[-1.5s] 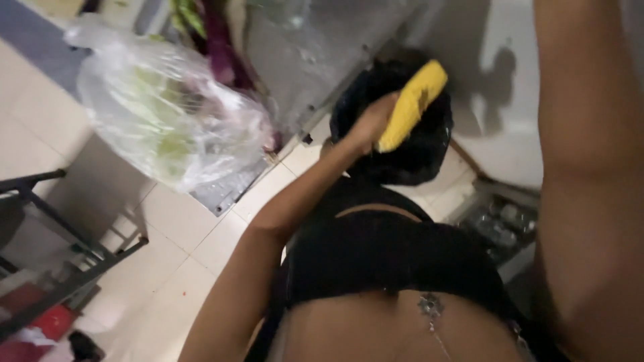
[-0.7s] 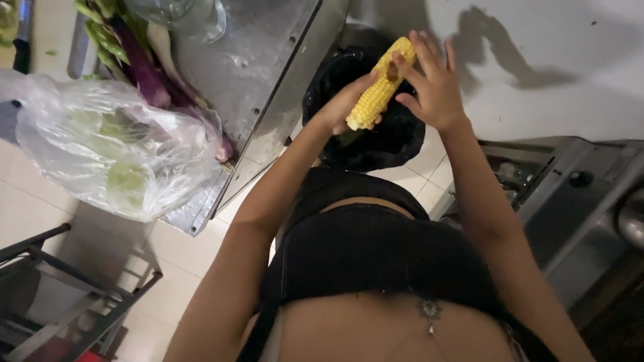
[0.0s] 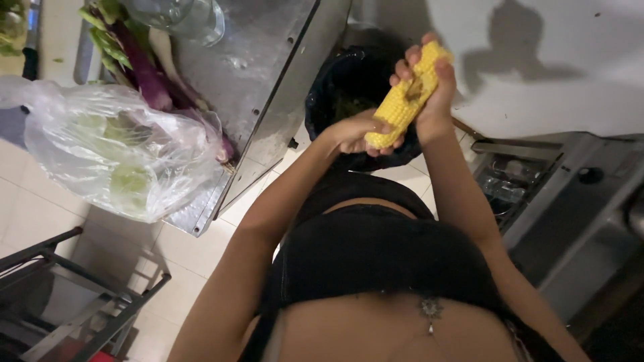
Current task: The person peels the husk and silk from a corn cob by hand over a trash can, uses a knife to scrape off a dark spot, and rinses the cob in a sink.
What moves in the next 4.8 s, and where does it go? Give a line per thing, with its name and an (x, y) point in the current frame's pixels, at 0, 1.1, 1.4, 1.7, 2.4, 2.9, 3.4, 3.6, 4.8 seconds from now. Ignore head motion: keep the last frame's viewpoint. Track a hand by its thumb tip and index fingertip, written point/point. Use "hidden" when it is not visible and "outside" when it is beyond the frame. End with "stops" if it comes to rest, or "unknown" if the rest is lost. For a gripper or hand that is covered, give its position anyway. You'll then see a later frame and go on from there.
yellow corn cob with a dark spot: (408, 96) (419, 81) (426, 60) (428, 50) (404, 48) (370, 59) (405, 77) (395, 77) (403, 81)
left hand: (390, 131)/(404, 131) (396, 132)/(396, 103) (410, 121)/(394, 90) (412, 126)/(410, 111) (407, 81)/(404, 66) (358, 88)/(403, 76) (369, 101)/(416, 101) (363, 98)/(407, 101) (388, 85)/(407, 105)
right hand: (437, 63)/(426, 43) (413, 83)/(410, 65) (405, 68)/(418, 52) (394, 109)/(390, 63) (432, 71)/(417, 57) outside/(581, 22) (594, 75)/(505, 36) (573, 72)/(485, 32) (451, 52)/(431, 29)

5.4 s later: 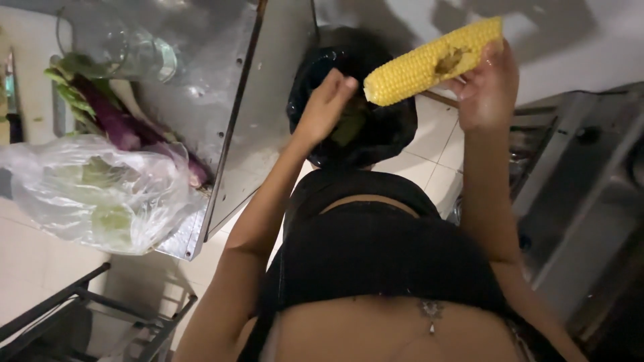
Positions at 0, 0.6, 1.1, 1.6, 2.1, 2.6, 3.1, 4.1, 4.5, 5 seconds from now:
yellow corn cob with a dark spot: (435, 62) (454, 112) (444, 219) (499, 351) outside outside outside hidden hidden hidden
left hand: (355, 84)/(344, 97) (383, 106)/(380, 119) (376, 146)/(373, 140) (452, 238)/(439, 239) (485, 325)/(472, 326) (476, 314)/(466, 319) (446, 306)/(439, 314) (462, 271)/(460, 270) (488, 252)/(505, 261) (445, 184)/(467, 191)
right hand: (484, 56)/(478, 42) (506, 115)/(504, 110) (466, 237)/(482, 226) outside outside outside outside (457, 290)/(477, 270) (485, 258)/(486, 260) (467, 224)/(463, 218)

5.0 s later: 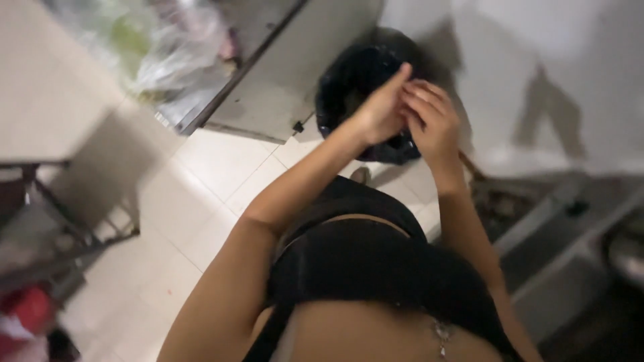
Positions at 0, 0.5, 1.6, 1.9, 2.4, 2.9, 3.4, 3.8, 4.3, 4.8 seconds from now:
ear of corn with green husk: (126, 35) (126, 35) (76, 2) outside outside outside (404, 15) (415, 35) (446, 17) (468, 5)
clear plastic bag: (156, 45) (156, 45) (69, 9) (199, 22) (411, 74) (407, 74) hidden hidden hidden hidden
left hand: (405, 64)/(423, 85) (382, 106)/(389, 78) (143, 37)/(109, 24) (229, 59)/(208, 27) (335, 44)/outside (369, 19)/outside (384, 7)/(393, 11) outside (412, 58)/(423, 21) (426, 41)/(434, 24)
right hand: (410, 99)/(408, 90) (396, 95)/(388, 78) (172, 21)/outside (267, 1)/outside (473, 52)/(467, 56) (419, 91)/(428, 86) (404, 61)/(384, 63) (417, 62)/(396, 55) (449, 39)/(443, 30) (455, 33)/(472, 22)

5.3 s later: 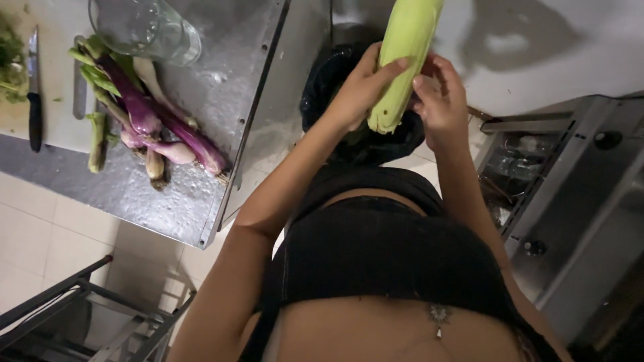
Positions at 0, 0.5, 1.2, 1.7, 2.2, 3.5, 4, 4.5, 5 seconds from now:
ear of corn with green husk: (404, 60) (388, 47) (376, 77) (376, 118) (343, 108) (373, 96) (349, 124) (341, 117) (367, 101)
left hand: (408, 61)/(403, 45) (388, 44)/(394, 42) (367, 58)/(398, 66) (365, 109)/(393, 103) (332, 98)/(360, 95) (379, 104)/(371, 74) (347, 148)/(353, 100) (356, 130)/(346, 95) (379, 115)/(366, 80)
right hand: (416, 74)/(417, 55) (394, 108)/(392, 98) (479, 85)/(482, 71) (567, 71)/(580, 75) (593, 51)/(601, 36) (398, 103)/(398, 106) (457, 77)/(452, 90) (402, 93)/(418, 76) (374, 92)/(382, 62)

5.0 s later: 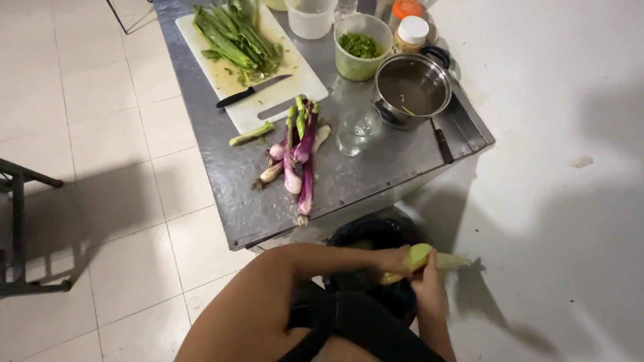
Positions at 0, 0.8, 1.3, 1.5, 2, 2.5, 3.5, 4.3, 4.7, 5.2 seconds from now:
ear of corn with green husk: (406, 263) (421, 271) (452, 271) (458, 269) (451, 258) (431, 258) (472, 268) (476, 266) (473, 269) (466, 270)
left hand: (414, 278)/(416, 252) (419, 238)/(423, 235) (459, 277)/(472, 240) (473, 263)/(481, 237) (463, 234)/(474, 218) (464, 208)/(446, 214) (460, 285)/(480, 256) (451, 277)/(482, 257) (439, 269)/(458, 257) (447, 245)/(449, 249)
right hand: (415, 263)/(430, 251) (473, 255)/(450, 242) (506, 256)/(476, 241) (516, 263)/(490, 235) (438, 249)/(474, 240) (426, 261)/(447, 251) (461, 267)/(491, 262) (464, 263)/(492, 257) (463, 268)/(486, 258) (464, 271)/(478, 259)

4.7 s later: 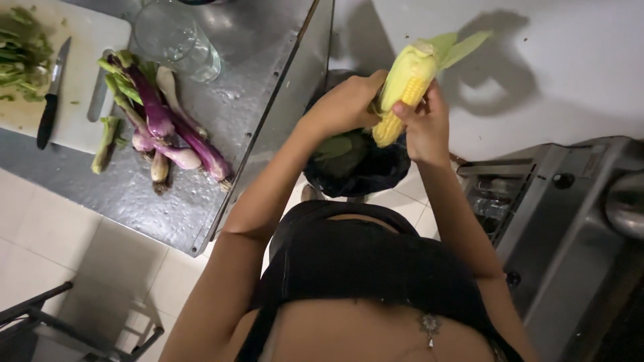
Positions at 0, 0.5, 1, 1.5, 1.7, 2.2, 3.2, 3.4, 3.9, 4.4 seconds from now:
ear of corn with green husk: (404, 94) (398, 101) (405, 124) (398, 120) (392, 126) (383, 124) (392, 133) (397, 131) (420, 119) (423, 126)
left hand: (375, 120)/(385, 93) (370, 87)/(374, 90) (349, 49)/(357, 59) (409, 113)/(407, 88) (401, 105)/(394, 104) (353, 67)/(364, 75) (395, 121)/(386, 123) (397, 156)/(381, 140) (399, 140)/(379, 146) (377, 149)/(362, 115)
right hand: (393, 102)/(411, 71) (395, 107)/(404, 79) (399, 131)/(403, 102) (381, 136)/(399, 116) (376, 144)/(394, 122) (365, 149)/(387, 117) (379, 156)/(395, 119) (382, 155)/(396, 118) (401, 128)/(424, 112) (412, 121)/(423, 106)

